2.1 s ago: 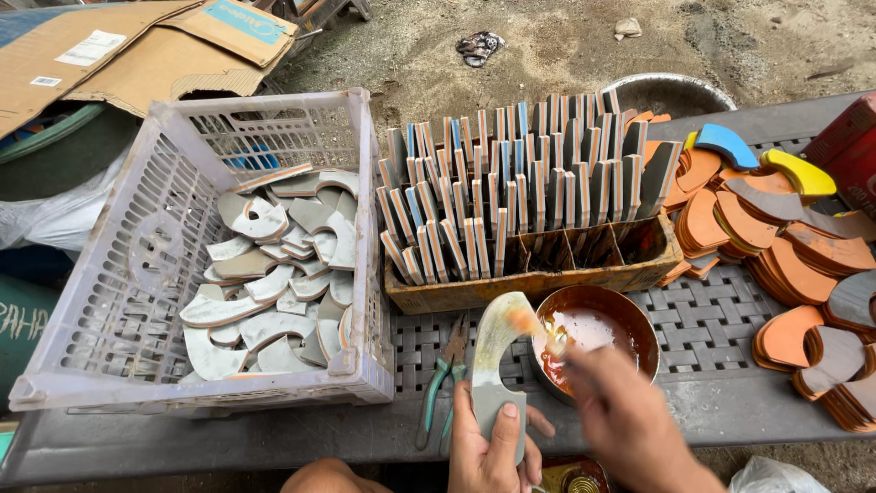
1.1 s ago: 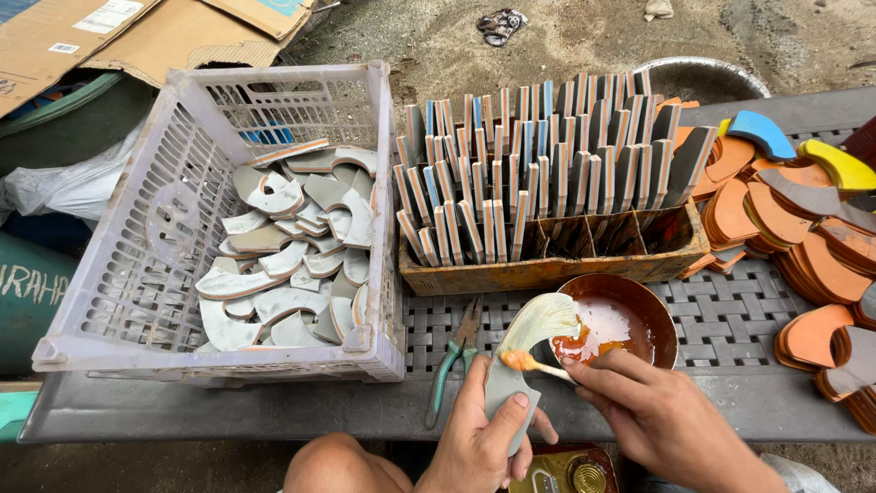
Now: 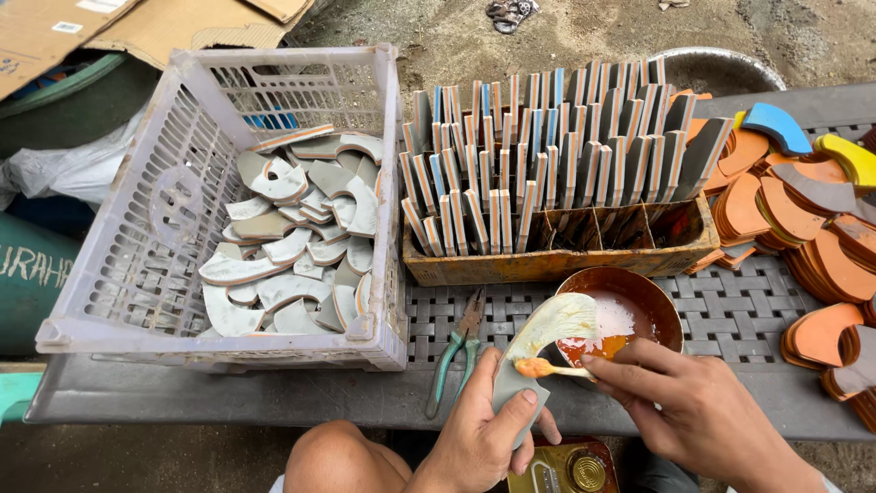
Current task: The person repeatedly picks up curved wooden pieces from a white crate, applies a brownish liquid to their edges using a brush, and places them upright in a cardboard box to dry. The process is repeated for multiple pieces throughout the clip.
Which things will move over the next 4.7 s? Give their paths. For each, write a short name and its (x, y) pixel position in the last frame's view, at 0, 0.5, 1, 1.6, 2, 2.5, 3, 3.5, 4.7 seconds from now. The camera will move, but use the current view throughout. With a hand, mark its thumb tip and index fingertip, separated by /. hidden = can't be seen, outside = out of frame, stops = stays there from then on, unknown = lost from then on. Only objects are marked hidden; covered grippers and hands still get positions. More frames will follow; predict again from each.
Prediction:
glue brush with blue and white handle: (582, 373) (597, 329) (642, 297) (599, 388) (628, 373) (661, 337) (650, 353) (579, 395) (595, 377)
curved grey and white layered piece: (527, 353) (506, 344) (506, 340) (538, 363) (548, 378) (565, 404) (548, 381) (525, 357) (526, 357)
left hand: (533, 387)/(536, 371) (519, 378)/(516, 353) (523, 386)/(522, 355) (502, 394)/(503, 356) (500, 398)/(515, 365) (490, 420)/(523, 386) (501, 402)/(513, 371) (484, 394)/(485, 347) (485, 397)/(484, 350)
right hand: (634, 400)/(596, 366) (612, 364)/(605, 328) (648, 330)/(652, 296) (626, 409)/(607, 381) (657, 397)/(630, 366) (695, 360)/(684, 337) (679, 383)/(659, 348) (609, 415)/(590, 387) (626, 399)/(610, 368)

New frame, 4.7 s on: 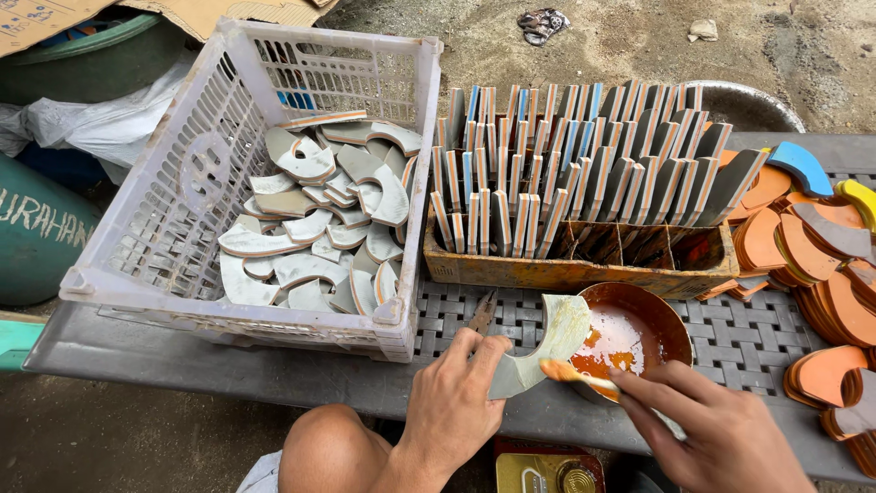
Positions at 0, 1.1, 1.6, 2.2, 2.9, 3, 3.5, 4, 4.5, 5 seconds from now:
glue brush with blue and white handle: (609, 385) (801, 299) (839, 293) (842, 297) (833, 310) (839, 314) (786, 314) (723, 321) (711, 331) (717, 338)
curved grey and white layered piece: (543, 359) (511, 347) (591, 211) (561, 221) (571, 233) (568, 234) (573, 224) stops
curved grey and white layered piece: (307, 267) (307, 267) (307, 267) (307, 267) (307, 267) (307, 267) hidden hidden hidden (271, 199)
left hand: (496, 395)/(501, 348) (519, 401)/(458, 315) (600, 244)/(608, 174) (583, 225)/(583, 180) (587, 252)/(584, 202) (583, 253)/(584, 205) (613, 184)/(636, 126) (297, 281)/(285, 262) (321, 278)/(291, 233) (276, 213)/(266, 189)
right hand: (639, 409)/(626, 377) (803, 324)/(818, 297) (845, 319)/(856, 287) (845, 326)/(855, 293) (839, 342)/(843, 303) (853, 339)/(858, 296) (801, 344)/(802, 312) (727, 338)/(727, 315) (718, 348)/(718, 322) (728, 356)/(723, 326)

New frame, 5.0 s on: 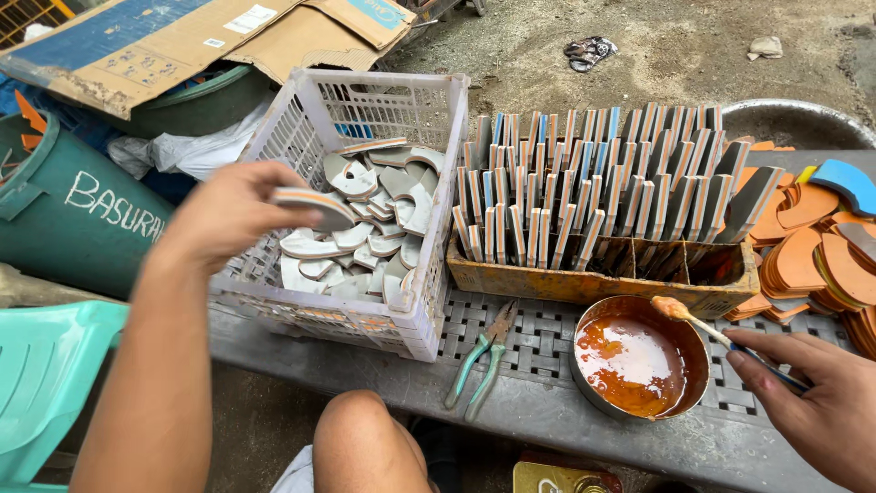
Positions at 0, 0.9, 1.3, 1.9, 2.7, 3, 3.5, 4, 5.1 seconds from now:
glue brush with blue and white handle: (728, 342) (668, 328) (659, 323) (624, 401) (816, 342) (597, 334) (609, 305) (581, 322) (622, 293)
curved grey and white layered piece: (312, 208) (534, 470) (483, 351) (472, 313) (517, 322) (531, 331) (519, 326) (497, 315) (503, 316)
left hand: (319, 221)/(314, 204) (539, 449)/(570, 456) (496, 333)/(500, 329) (485, 329)/(491, 314) (526, 347)/(529, 340) (541, 367)/(540, 354) (529, 367)/(530, 355) (514, 354)/(513, 338) (514, 349)/(508, 325)
right hand: (739, 360)/(736, 331) (676, 356)/(667, 341) (671, 350)/(670, 351) (637, 420)/(640, 404) (736, 388)/(742, 362) (603, 357)/(609, 333) (622, 335)/(619, 309) (576, 325)/(582, 299) (624, 314)/(632, 282)

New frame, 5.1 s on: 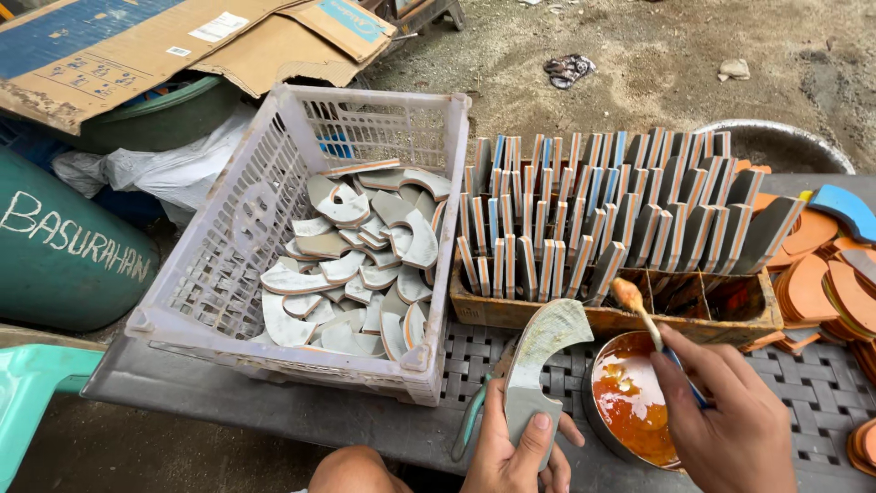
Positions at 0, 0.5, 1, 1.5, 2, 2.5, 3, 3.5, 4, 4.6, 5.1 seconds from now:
glue brush with blue and white handle: (658, 341) (629, 376) (601, 395) (614, 386) (656, 336) (638, 373) (641, 416) (665, 390) (689, 387) (599, 429) (629, 429)
curved grey and white layered piece: (527, 367) (545, 373) (545, 374) (527, 358) (517, 358) (563, 385) (563, 394) (579, 432) (577, 424) (561, 389) (560, 387)
left hand: (540, 405)/(527, 371) (546, 424)/(549, 387) (545, 424)/(548, 388) (533, 404)/(535, 381) (530, 400)/(531, 370) (525, 433)/(524, 389) (525, 437)/(526, 392) (519, 457)/(541, 424) (522, 455)/(537, 417) (529, 428)/(518, 386) (524, 425)/(515, 387)
right hand: (662, 365)/(670, 330) (651, 409)/(634, 373) (657, 427)/(621, 390) (641, 419)/(622, 387) (657, 361)/(666, 329) (676, 415)/(652, 379) (664, 440)/(644, 410) (704, 425)/(687, 390) (711, 412)/(702, 376) (635, 456)/(617, 427) (663, 465)/(634, 428)

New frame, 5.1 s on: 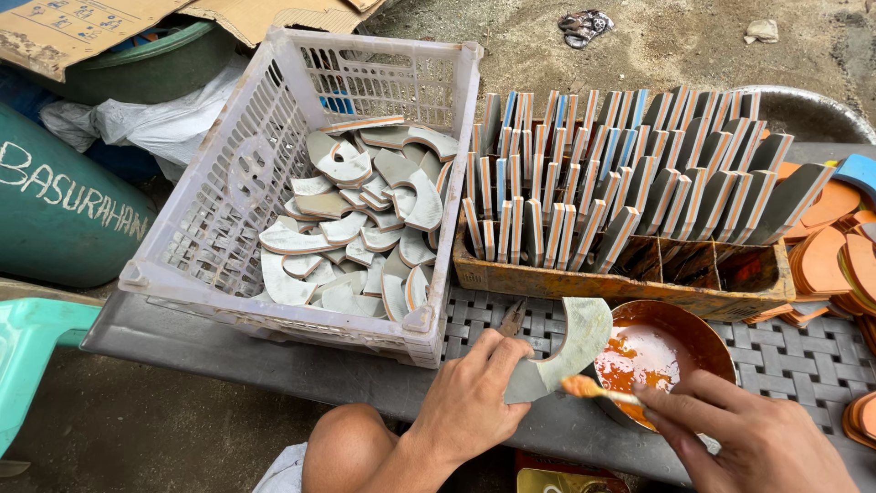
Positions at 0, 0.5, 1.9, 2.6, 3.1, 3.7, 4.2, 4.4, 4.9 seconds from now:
glue brush with blue and white handle: (632, 400) (615, 388) outside outside outside outside outside outside outside
curved grey and white layered piece: (568, 356) (565, 351) (685, 278) (694, 249) (667, 241) (628, 250) (644, 250) (644, 251) (627, 243)
left hand: (529, 393)/(522, 355) (526, 394)/(521, 347) (669, 323)/(646, 255) (700, 246)/(682, 193) (678, 224)/(644, 182) (630, 238)/(623, 212) (626, 246)/(634, 220) (622, 247)/(630, 228) (642, 244)/(673, 187)
right hand: (664, 436)/(637, 399) (665, 427)/(642, 388) outside outside outside outside outside outside outside

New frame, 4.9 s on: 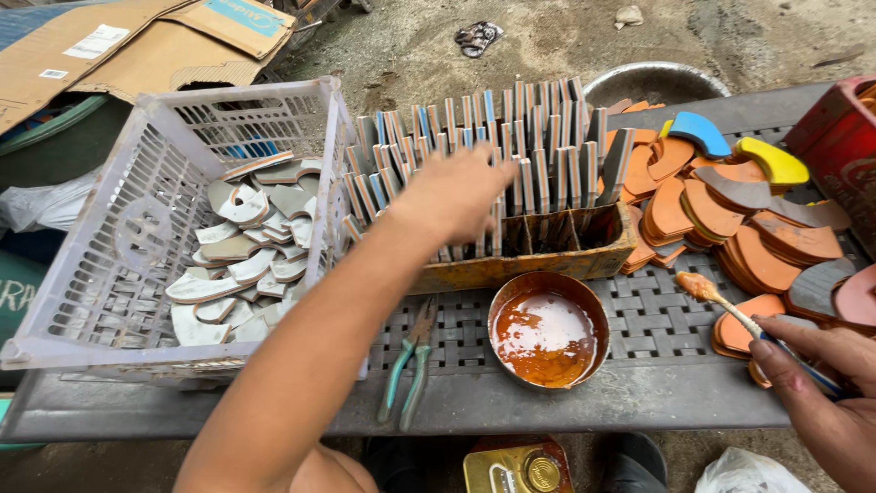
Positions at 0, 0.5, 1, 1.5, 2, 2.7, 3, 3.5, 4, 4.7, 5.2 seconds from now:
glue brush with blue and white handle: (756, 331) (673, 307) (616, 308) (553, 327) (548, 356) (553, 390) (584, 352) (507, 330) (512, 305) (493, 318) (518, 308)
curved grey and white layered piece: hidden (312, 210) (315, 216) (155, 152) (410, 334) (407, 324) (405, 317) (438, 338) (435, 338) (422, 329) (419, 326)
left hand: (487, 231)/(503, 179) (275, 256)/(260, 245) (299, 211)/(319, 202) (135, 192)/(95, 173) (398, 370)/(390, 363) (408, 358)/(397, 353) (410, 357)/(403, 345) (445, 379)/(442, 359) (443, 380)/(439, 360) (434, 374)/(429, 356) (430, 370)/(425, 352)
right hand: (758, 355)/(768, 332) (674, 323)/(678, 300) (614, 324)/(620, 301) (553, 344)/(552, 332) (562, 372)/(574, 374) (565, 408)/(566, 386) (609, 370)/(598, 366) (521, 355)/(516, 328) (523, 333)/(516, 306) (502, 341)/(501, 312) (517, 335)/(519, 310)

